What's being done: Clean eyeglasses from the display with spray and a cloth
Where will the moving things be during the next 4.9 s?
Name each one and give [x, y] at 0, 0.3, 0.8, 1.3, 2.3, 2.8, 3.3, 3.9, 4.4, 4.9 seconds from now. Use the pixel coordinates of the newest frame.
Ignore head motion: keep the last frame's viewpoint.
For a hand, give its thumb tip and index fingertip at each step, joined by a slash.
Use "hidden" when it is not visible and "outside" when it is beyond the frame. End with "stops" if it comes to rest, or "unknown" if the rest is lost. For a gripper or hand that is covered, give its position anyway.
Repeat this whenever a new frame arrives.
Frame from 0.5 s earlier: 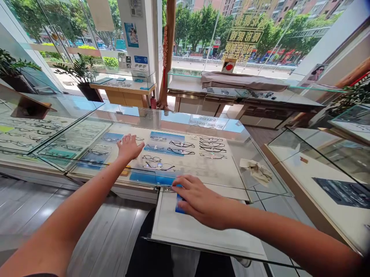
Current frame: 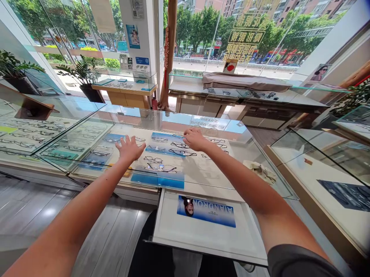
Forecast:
black-framed eyeglasses: [153, 160] [153, 160] [153, 160] [153, 160] [152, 155] [161, 164] [192, 223] [153, 137] [154, 142] [155, 142]
left hand: [144, 142]/[133, 137] [143, 142]/[133, 136] [123, 143]/[115, 136] [123, 144]/[114, 136] [123, 144]/[115, 137] [124, 144]/[115, 137] stops
right hand: [183, 139]/[183, 141] [181, 140]/[182, 142] [190, 216]/[202, 224] [162, 162]/[162, 161] [154, 156]/[156, 155] [165, 167]/[166, 167] [208, 225]/[204, 221] [158, 140]/[160, 142] [160, 144]/[161, 145] [158, 145]/[159, 144]

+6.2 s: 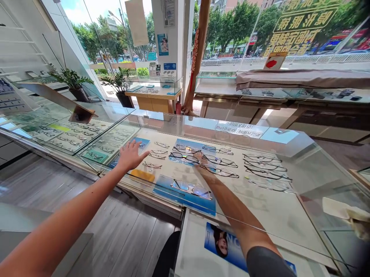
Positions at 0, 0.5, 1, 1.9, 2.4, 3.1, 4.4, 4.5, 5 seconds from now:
white display drawer with blue poster: [223, 250] [223, 250] [223, 250] [223, 250] [223, 250] [223, 250] [241, 248] [238, 240] [236, 232]
thin dark-framed eyeglasses: [185, 148] hidden hidden [216, 183] [180, 144] [186, 144] stops

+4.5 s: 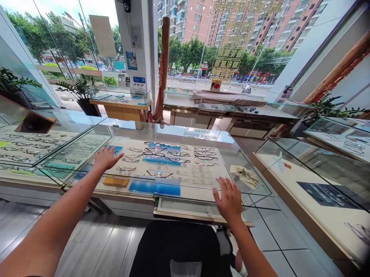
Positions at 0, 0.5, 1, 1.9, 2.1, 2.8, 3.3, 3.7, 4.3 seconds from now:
left hand: [123, 153]/[114, 147] [123, 151]/[114, 145] [118, 151]/[112, 146] [115, 155]/[108, 149] [115, 155]/[108, 149] [112, 154]/[108, 151] [164, 147]/[161, 148] [205, 168]/[202, 164] [155, 176]/[155, 176]
right hand: [215, 187]/[216, 179] [207, 178]/[211, 177] [199, 184]/[206, 171] [200, 189]/[207, 172] [200, 189]/[208, 172] [199, 189]/[205, 174] [237, 170]/[236, 166] [231, 156]/[230, 155] [241, 157]/[243, 156]

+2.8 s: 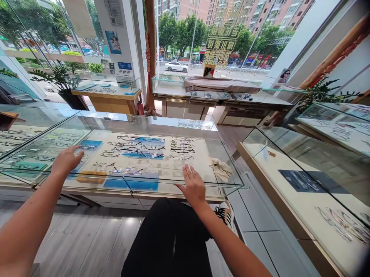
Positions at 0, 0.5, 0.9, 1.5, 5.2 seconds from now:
left hand: [82, 150]/[80, 147] [136, 142]/[135, 142] [179, 161]/[178, 158] [126, 172]/[127, 171] [144, 148]/[142, 153]
right hand: [174, 182]/[181, 167] [214, 162]/[214, 158] [209, 148]/[210, 147] [219, 148]/[221, 148] [241, 122]/[242, 120]

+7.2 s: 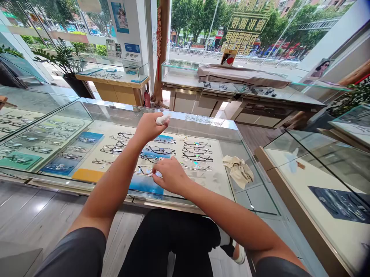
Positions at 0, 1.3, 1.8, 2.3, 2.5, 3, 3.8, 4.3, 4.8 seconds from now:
thin metal-framed eyeglasses with tag: [148, 172] [188, 132] [193, 131] [198, 136] [201, 130] [202, 131] [213, 125] [220, 124] [218, 121]
small spray bottle: [162, 120] [177, 128] [176, 127] [167, 129] [164, 127] [177, 134] [180, 134] [179, 133] [184, 133]
left hand: [168, 121]/[157, 127] [189, 134]/[181, 137] [188, 135]/[179, 137] [167, 116]/[163, 125] [162, 109]/[170, 115] [184, 129]/[192, 128] [187, 132]/[191, 133] [186, 130]/[188, 132] [179, 120]/[182, 122]
right hand: [152, 176]/[154, 177] [190, 133]/[188, 134] [195, 134]/[193, 137] [199, 137]/[200, 140] [203, 132]/[203, 134] [206, 131]/[205, 133] [217, 127]/[214, 129] [223, 124]/[221, 126] [218, 121]/[220, 124]

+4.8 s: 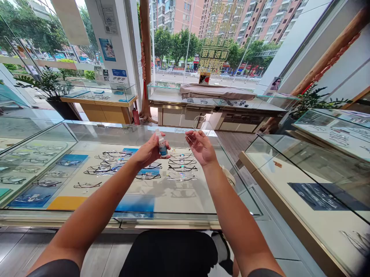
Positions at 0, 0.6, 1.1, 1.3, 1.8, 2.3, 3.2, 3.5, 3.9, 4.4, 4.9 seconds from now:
thin metal-framed eyeglasses with tag: [194, 133] [173, 141] [171, 143] [174, 138] [178, 136] [183, 135] [189, 132] [213, 133] [252, 138] [242, 124] [203, 121]
small spray bottle: [162, 146] [156, 144] [160, 145] [160, 145] [163, 149] [138, 130] [136, 136] [140, 140] stops
beige cleaning cloth: [229, 177] [229, 177] [229, 177] [229, 177] [229, 177] [229, 177] [229, 177] [232, 181] [235, 185] [244, 175] [216, 157]
left hand: [160, 135]/[164, 136] [160, 135]/[161, 146] [163, 137]/[162, 147] [163, 137]/[163, 147] [171, 147]/[163, 154] [142, 133]/[140, 131] [139, 140]/[134, 131] [163, 145]/[164, 139] [222, 172]/[220, 169] [195, 134]/[195, 143] [169, 130]/[176, 134]
right hand: [194, 133]/[197, 135] [173, 145]/[173, 148] [171, 147]/[170, 150] [175, 143]/[175, 147] [179, 140]/[179, 143] [184, 137]/[185, 140] [191, 134]/[191, 137] [216, 134]/[218, 137] [254, 139]/[258, 142] [246, 123]/[249, 124] [204, 122]/[206, 124]

